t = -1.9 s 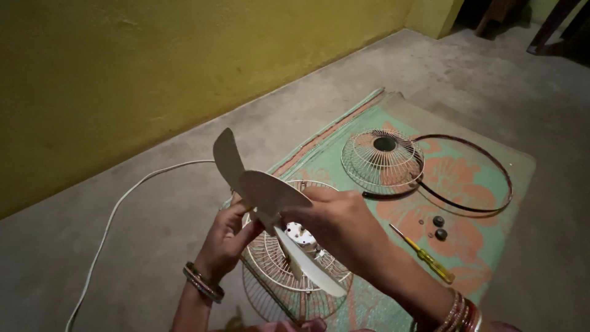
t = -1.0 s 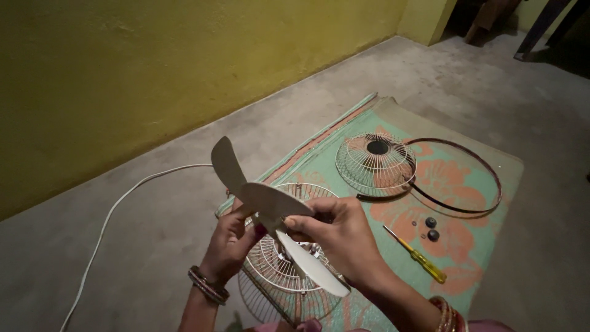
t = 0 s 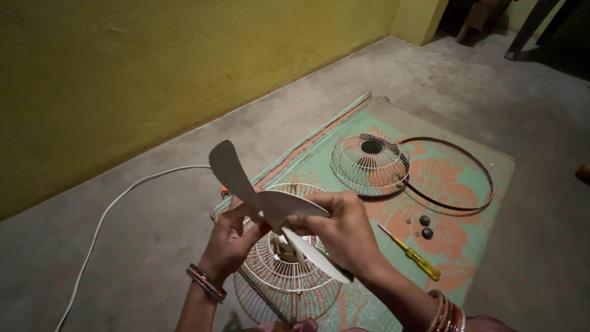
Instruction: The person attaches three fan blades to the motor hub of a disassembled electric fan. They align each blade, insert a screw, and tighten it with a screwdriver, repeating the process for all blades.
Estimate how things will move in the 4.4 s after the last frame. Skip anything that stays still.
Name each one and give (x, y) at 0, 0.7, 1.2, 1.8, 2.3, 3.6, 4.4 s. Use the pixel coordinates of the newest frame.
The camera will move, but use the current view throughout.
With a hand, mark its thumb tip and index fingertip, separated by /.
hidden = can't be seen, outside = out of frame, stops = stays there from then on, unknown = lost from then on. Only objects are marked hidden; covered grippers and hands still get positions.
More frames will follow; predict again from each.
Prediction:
white plastic fan blade assembly: (270, 220) (274, 227) (276, 229) (278, 231) (279, 233) (293, 236) (307, 229)
left hand: (266, 225)/(272, 209) (268, 236)/(277, 225) (270, 235)/(278, 215) (274, 234)/(281, 215) (277, 236)/(283, 216) (295, 245)/(298, 222) (304, 230)/(301, 229)
right hand: (293, 218)/(285, 211) (298, 225)/(293, 222) (298, 229)/(294, 221) (304, 231)/(293, 221) (306, 232)/(293, 223) (301, 209)/(298, 216) (322, 224)/(309, 229)

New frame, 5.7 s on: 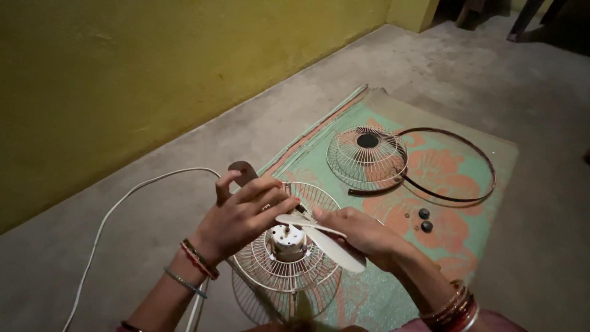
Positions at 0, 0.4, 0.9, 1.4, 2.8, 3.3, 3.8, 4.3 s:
white plastic fan blade assembly: (295, 218) (296, 209) (301, 202) (296, 212) (291, 218) (297, 230) (287, 240) (282, 246)
left hand: (278, 211)/(293, 199) (295, 215)/(289, 187) (285, 205)/(293, 214) (298, 222)/(305, 214) (296, 244)/(294, 205) (299, 249)/(299, 221) (272, 251)/(273, 218) (276, 269)/(283, 231)
right hand: (313, 209)/(318, 243) (316, 207)/(306, 236) (319, 207)/(313, 229) (311, 219)/(316, 223) (314, 195)/(308, 215) (322, 190)/(303, 185) (305, 182)/(286, 202) (278, 193)/(277, 206)

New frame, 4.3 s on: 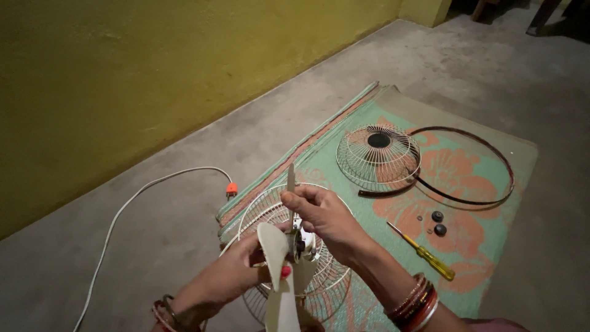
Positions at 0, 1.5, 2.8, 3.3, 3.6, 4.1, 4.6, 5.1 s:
white plastic fan blade assembly: (289, 245) (283, 240) (255, 241) (253, 242) (252, 241) (251, 244) (249, 247) (245, 253)
left hand: (284, 268)/(290, 230) (299, 258)/(280, 215) (273, 250)/(242, 226) (271, 250)/(240, 229) (267, 251)/(240, 230) (265, 254)/(235, 230) (269, 255)/(235, 234) (258, 264)/(230, 243)
right hand: (286, 193)/(285, 205) (324, 218)/(317, 218) (277, 244)/(272, 239) (275, 245)/(270, 236) (273, 248)/(268, 237) (267, 253)/(264, 241) (265, 256)/(261, 243) (266, 262)/(258, 250)

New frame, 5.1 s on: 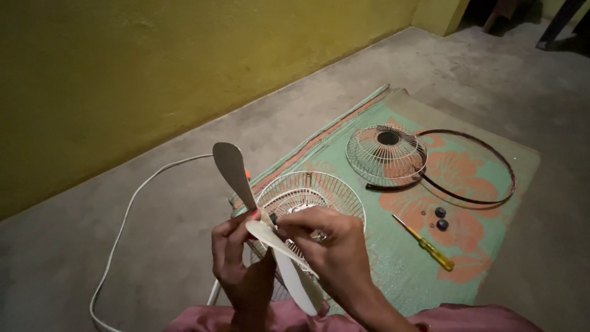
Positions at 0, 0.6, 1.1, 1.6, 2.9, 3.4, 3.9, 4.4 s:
white plastic fan blade assembly: (267, 225) (239, 225) (220, 226) (213, 233) (250, 215) (252, 206) (230, 223) (241, 220)
left hand: (277, 238)/(254, 215) (244, 239)/(228, 223) (231, 240)/(213, 227) (225, 242)/(202, 238) (236, 236)/(245, 218) (243, 225)/(250, 199) (247, 227)/(221, 211) (258, 233)/(229, 213)
right hand: (288, 234)/(281, 222) (262, 234)/(256, 228) (239, 231)/(233, 239) (234, 237)/(227, 240) (263, 225)/(253, 233) (281, 236)/(270, 238) (285, 215)/(272, 212) (268, 223)/(260, 219)

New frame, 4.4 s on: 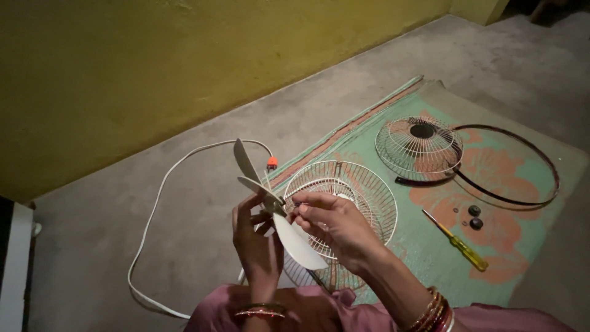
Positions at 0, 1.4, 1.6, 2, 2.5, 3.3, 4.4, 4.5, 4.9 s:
white plastic fan blade assembly: (274, 203) (286, 206) (285, 206) (283, 206) (291, 210) (308, 215) (311, 205) stops
left hand: (289, 216)/(263, 195) (295, 228)/(277, 196) (295, 221)/(278, 193) (295, 222)/(274, 196) (301, 219)/(287, 201) (312, 223)/(303, 210) (316, 213)/(307, 201) stops
right hand: (302, 207)/(293, 202) (306, 213)/(301, 203) (304, 212)/(302, 204) (302, 212)/(301, 203) (311, 217)/(308, 219) (321, 221)/(315, 221) (328, 211)/(326, 207) (327, 211)/(323, 208) (325, 209)/(322, 210)

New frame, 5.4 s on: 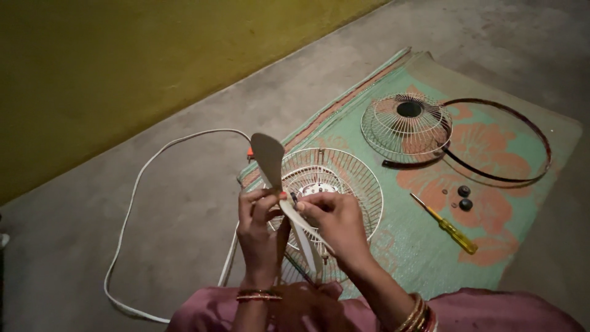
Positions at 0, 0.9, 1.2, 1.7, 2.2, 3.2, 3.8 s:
white plastic fan blade assembly: (286, 200) (278, 219) (282, 216) (284, 213) (291, 194) (299, 165) (279, 167)
fan motor with white rear wire guard: (321, 197) (321, 197) (321, 197) (321, 197) (321, 197) (318, 196) (308, 199)
left hand: (292, 209)/(280, 193) (281, 230)/(271, 213) (286, 227)/(274, 211) (283, 222)/(278, 205) (295, 206)/(291, 178) (296, 178)/(305, 154) (281, 187)/(286, 157)
right hand: (299, 203)/(298, 203) (291, 224)/(282, 228) (295, 221)/(287, 227) (302, 218)/(294, 228) (330, 215)/(321, 216) (342, 252)/(332, 235) (341, 220)/(342, 222)

